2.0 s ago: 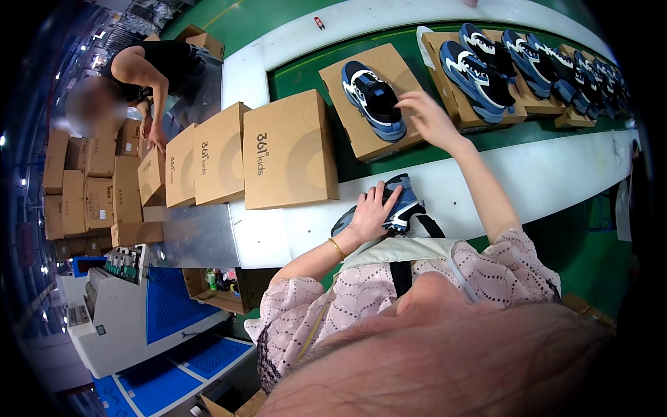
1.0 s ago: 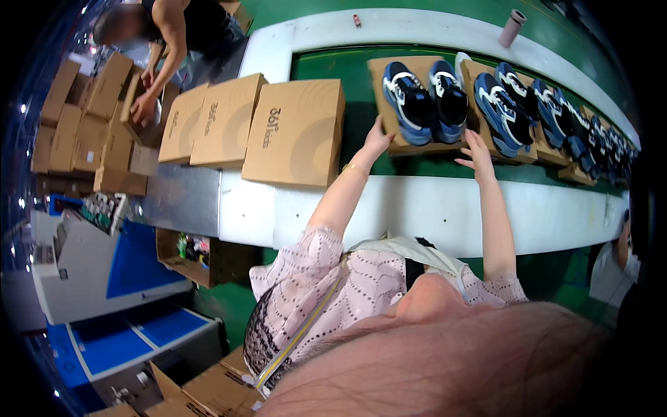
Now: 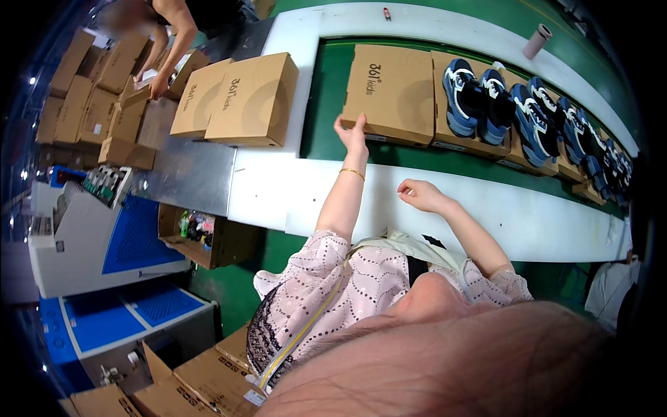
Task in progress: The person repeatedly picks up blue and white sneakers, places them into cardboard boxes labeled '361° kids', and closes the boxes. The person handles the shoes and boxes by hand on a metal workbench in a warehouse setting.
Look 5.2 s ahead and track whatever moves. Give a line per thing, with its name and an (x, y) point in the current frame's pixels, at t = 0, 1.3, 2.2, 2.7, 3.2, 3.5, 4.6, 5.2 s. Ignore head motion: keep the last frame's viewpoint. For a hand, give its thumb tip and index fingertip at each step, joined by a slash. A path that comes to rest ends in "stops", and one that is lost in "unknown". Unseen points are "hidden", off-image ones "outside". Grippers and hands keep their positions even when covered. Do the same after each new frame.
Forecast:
brown 361° kids shoe box: (391, 92) (415, 109) (415, 109) (415, 109) (420, 95) (409, 102) stops
brown 361° kids shoe box: (251, 100) (251, 100) (251, 100) (251, 100) (251, 100) (251, 100) (337, 94) (359, 95)
blue and white sneaker: hidden (425, 82) (448, 94) (476, 102) (491, 96) (412, 89) (420, 93) (420, 93)
blue and white sneaker: hidden hidden (372, 134) (342, 199) (342, 199) (341, 200) (463, 100) (478, 102)
white patterned tissue paper: hidden (386, 84) (391, 77) (408, 94) (405, 101) hidden hidden hidden
left hand: (362, 117)/(342, 116) (378, 113)/(374, 88) (338, 136)/(356, 120) (392, 101)/(397, 76) (384, 138)/(388, 121) (333, 216)/(354, 188) (367, 122)/(359, 102) (341, 133)/(333, 135)
right hand: (401, 197)/(401, 192) (457, 101)/(458, 97) (467, 113)/(466, 110) (523, 167)/(516, 152) (516, 138)/(520, 132) (421, 131)/(420, 113) (477, 128)/(482, 113) (355, 126)/(356, 125)

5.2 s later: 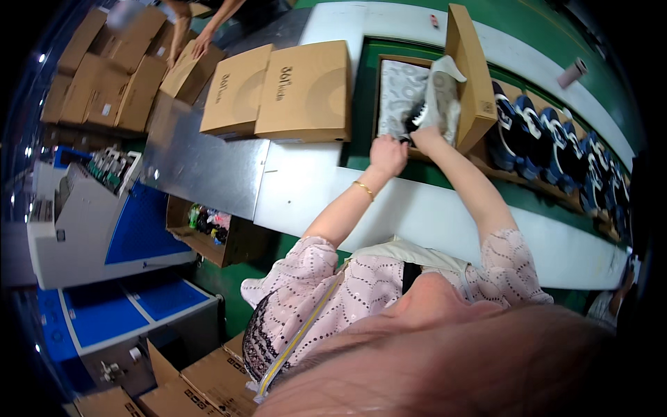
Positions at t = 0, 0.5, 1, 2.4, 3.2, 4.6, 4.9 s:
blue and white sneaker: (419, 117) (459, 92) (528, 124) (479, 120) (465, 112) stops
blue and white sneaker: hidden (392, 110) (409, 91) (401, 193) (529, 138) (514, 131) (514, 131)
blue and white sneaker: hidden hidden hidden hidden hidden (401, 114) (414, 108)
white patterned tissue paper: (401, 96) (409, 90) (416, 61) hidden hidden hidden hidden
left hand: (405, 146)/(395, 146) (406, 128)/(396, 98) (415, 115)/(394, 87) (377, 168)/(371, 150) (308, 122)/(308, 125) (364, 148)/(356, 146) (375, 148)/(375, 140)
right hand: (415, 139)/(416, 138) (470, 121)/(474, 107) (535, 124)/(520, 124) (458, 143)/(463, 132) (529, 203)/(536, 192) (394, 144)/(387, 140) (407, 133)/(407, 119)

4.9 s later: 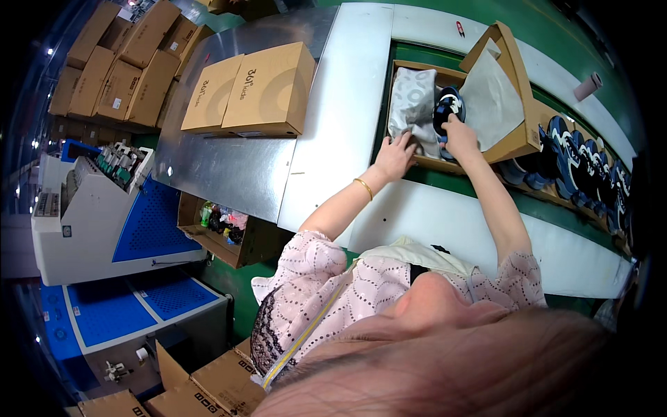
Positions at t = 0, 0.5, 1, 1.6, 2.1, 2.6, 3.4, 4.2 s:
brown 361° kids shoe box: (438, 117) (438, 117) (438, 117) (446, 119) (462, 123) stops
brown 361° kids shoe box: (268, 90) (268, 90) (268, 90) (268, 90) (268, 90) (268, 90) (300, 89) (405, 106)
brown 361° kids shoe box: (212, 95) (212, 95) (212, 95) (212, 95) (212, 95) (212, 95) (212, 95) (234, 100)
blue and white sneaker: (449, 117) (473, 96) (499, 99) (591, 158) (456, 119) (472, 120) stops
blue and white sneaker: hidden hidden (441, 141) (418, 203) (418, 203) (406, 206) (496, 129) (507, 131)
white patterned tissue paper: (413, 107) (407, 105) (427, 104) (429, 102) hidden hidden hidden hidden
left hand: (409, 158)/(408, 148) (416, 124)/(410, 115) (413, 151)/(419, 146) (445, 148)/(449, 126) (376, 134)/(369, 126) (387, 128)/(385, 115) (308, 117)/(294, 125) (237, 119)/(240, 123)
right hand: (444, 143)/(444, 128) (489, 131)/(496, 118) (532, 149)/(527, 137) (594, 226)/(592, 195) (471, 162)/(475, 145) (450, 223)/(446, 220) (512, 166)/(518, 152) (388, 191)/(388, 184)

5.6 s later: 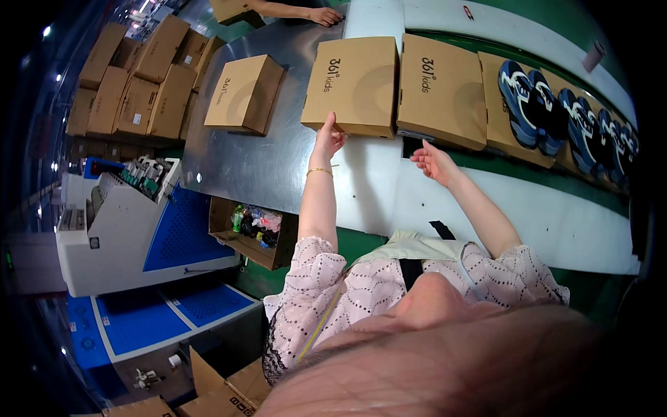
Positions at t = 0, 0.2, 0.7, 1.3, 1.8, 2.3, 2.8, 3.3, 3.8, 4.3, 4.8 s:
brown 361° kids shoe box: (442, 91) (442, 91) (442, 91) (442, 91) (442, 91) (442, 91) (442, 91) (461, 110) (467, 116) (503, 123) (503, 123)
brown 361° kids shoe box: (351, 85) (365, 94) stops
brown 361° kids shoe box: (243, 94) (243, 94) (245, 93) (246, 94) (250, 95) (247, 100) (297, 100) (292, 99) stops
blue and white sneaker: hidden hidden hidden hidden hidden hidden hidden hidden (479, 130) (503, 93) (546, 123)
left hand: (331, 112)/(336, 122) (305, 118)/(311, 132) (233, 119)/(239, 128) (228, 126)/(232, 129) (229, 127)/(233, 129) (247, 126)/(243, 130) (306, 133)/(293, 143) (408, 141)/(418, 148) (546, 198)/(551, 184) (465, 154)/(458, 142) (448, 112)/(444, 121)
right hand: (425, 141)/(417, 154) (426, 157)/(425, 165) (361, 32)/(366, 35) (353, 28)/(359, 28) (346, 29)/(353, 28) (340, 96)/(333, 88) (398, 180)/(397, 190) (461, 198)/(459, 198) (462, 140)/(460, 138) (502, 109)/(510, 92) (577, 143)/(567, 129)

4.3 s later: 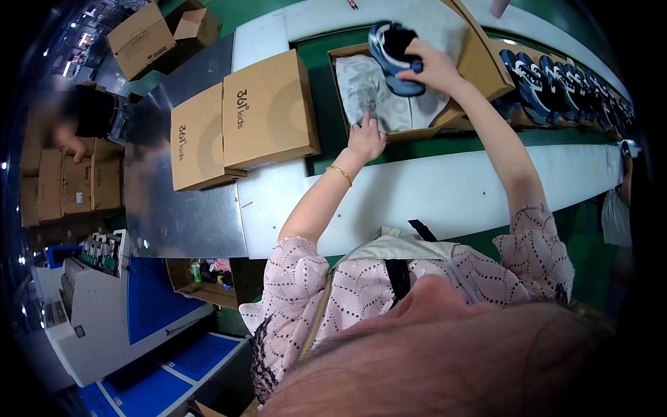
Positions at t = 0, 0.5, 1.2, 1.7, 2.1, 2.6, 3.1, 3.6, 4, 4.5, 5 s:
brown 361° kids shoe box: (269, 111) (269, 111) (269, 111) (269, 111) (269, 111) (264, 108) (325, 90) (338, 97) (344, 99) stops
blue and white sneaker: (397, 57) (478, 70) (477, 65) (553, 85) (452, 62) (424, 79) stops
blue and white sneaker: hidden (370, 95) (398, 97) (415, 179) (415, 179) (400, 182) (468, 75) hidden hidden hidden (449, 81)
blue and white sneaker: hidden hidden hidden hidden hidden hidden hidden (326, 102) (339, 97) (347, 68) (394, 70)
white patterned tissue paper: (363, 89) (348, 84) (380, 70) (394, 73) hidden hidden hidden hidden hidden hidden hidden
white patterned tissue paper: hidden hidden hidden hidden hidden hidden hidden (311, 95) (311, 95) (325, 93) (326, 92)
left hand: (382, 134)/(372, 125) (349, 99)/(349, 109) (395, 99)/(393, 96) (401, 110)/(386, 80) (406, 170)/(403, 153) (256, 141)/(261, 147) (337, 123)/(330, 130) (384, 134)/(380, 120) (346, 139)/(339, 147) (330, 129)/(324, 121) (314, 179)/(327, 161)
right hand: (404, 75)/(407, 53) (499, 76)/(482, 67) (527, 97)/(502, 80) (577, 140)/(567, 122) (446, 94)/(451, 83) (445, 195)/(438, 195) (473, 109)/(478, 98) (324, 115)/(327, 117) (363, 112)/(350, 105) (422, 57)/(417, 64) (454, 70)/(433, 65)

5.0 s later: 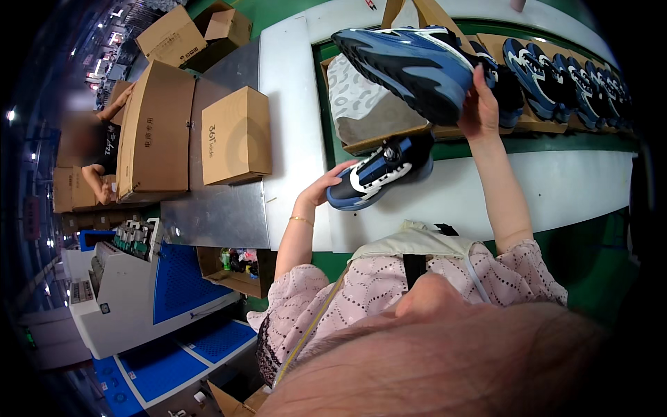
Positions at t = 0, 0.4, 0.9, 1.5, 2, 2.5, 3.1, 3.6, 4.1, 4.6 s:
brown 361° kids shoe box: (380, 104) (375, 87) (356, 115) stops
brown 361° kids shoe box: (236, 137) (236, 137) (235, 140) (284, 116) (310, 102) (325, 107) (325, 107) (325, 107) (325, 107) (324, 97)
blue and white sneaker: (412, 71) (506, 55) (361, 95) (361, 95) (361, 95) hidden hidden hidden hidden hidden
blue and white sneaker: (380, 172) (368, 202) (368, 202) (386, 190) (439, 81) (447, 82) (456, 84) (456, 84) (456, 84) hidden
blue and white sneaker: hidden hidden hidden hidden hidden (330, 109) (311, 66) (354, 79) (358, 77) (401, 74)
blue and white sneaker: hidden hidden hidden hidden hidden hidden hidden (319, 96) (336, 191) (333, 189)
white patterned tissue paper: hidden hidden hidden hidden hidden (303, 98) (308, 88) (311, 76) (317, 107) hidden
left hand: (342, 179)/(357, 161) (383, 114)/(379, 100) (229, 178)/(221, 194) (294, 143)/(297, 146) (327, 141)/(327, 144) (346, 149)/(345, 147) (312, 122)/(308, 113) (325, 119)/(300, 89) (301, 182)/(302, 173) (324, 122)/(319, 101)
right hand: (481, 69)/(459, 63) (560, 97)/(546, 81) (395, 211)/(381, 200) (417, 222)/(417, 208) (451, 105)/(452, 93) (331, 131)/(327, 127) (328, 64)/(336, 49) (418, 75)/(402, 70) (423, 72)/(407, 68) (451, 99)/(448, 87)

